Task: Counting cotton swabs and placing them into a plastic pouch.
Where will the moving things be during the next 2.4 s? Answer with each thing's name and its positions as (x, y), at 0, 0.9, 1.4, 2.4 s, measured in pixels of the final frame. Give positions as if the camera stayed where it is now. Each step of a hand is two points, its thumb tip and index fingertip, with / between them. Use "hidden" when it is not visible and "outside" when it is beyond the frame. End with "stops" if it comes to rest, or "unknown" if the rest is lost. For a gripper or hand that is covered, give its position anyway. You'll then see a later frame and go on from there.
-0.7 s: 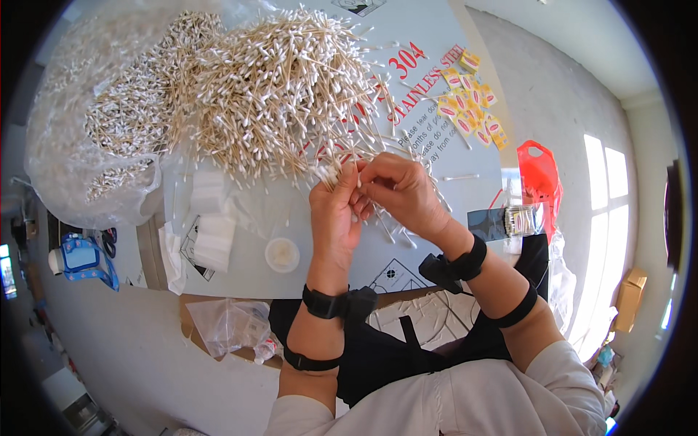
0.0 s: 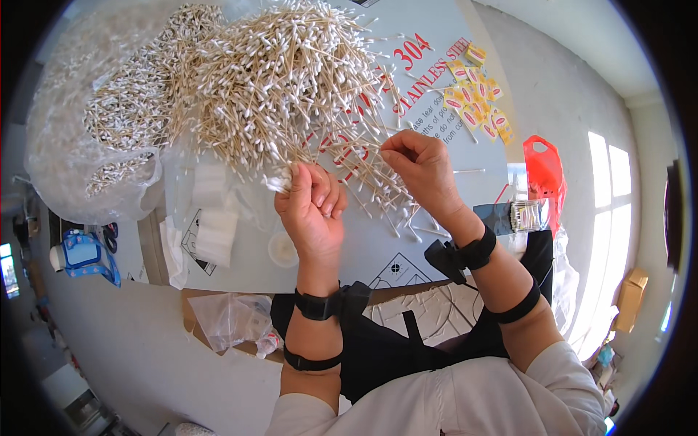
small bunch of cotton swabs: (290, 185) (331, 183) (311, 182) (288, 187)
single wooden cotton swab: (371, 148) (362, 171) (346, 188) hidden
left hand: (292, 161)/(314, 189) (359, 179)/(358, 200) (345, 168)/(348, 183) (299, 162)/(303, 171)
right hand: (385, 156)/(383, 151) (377, 183)/(374, 185) (361, 201)/(361, 209) (382, 167)/(387, 166)

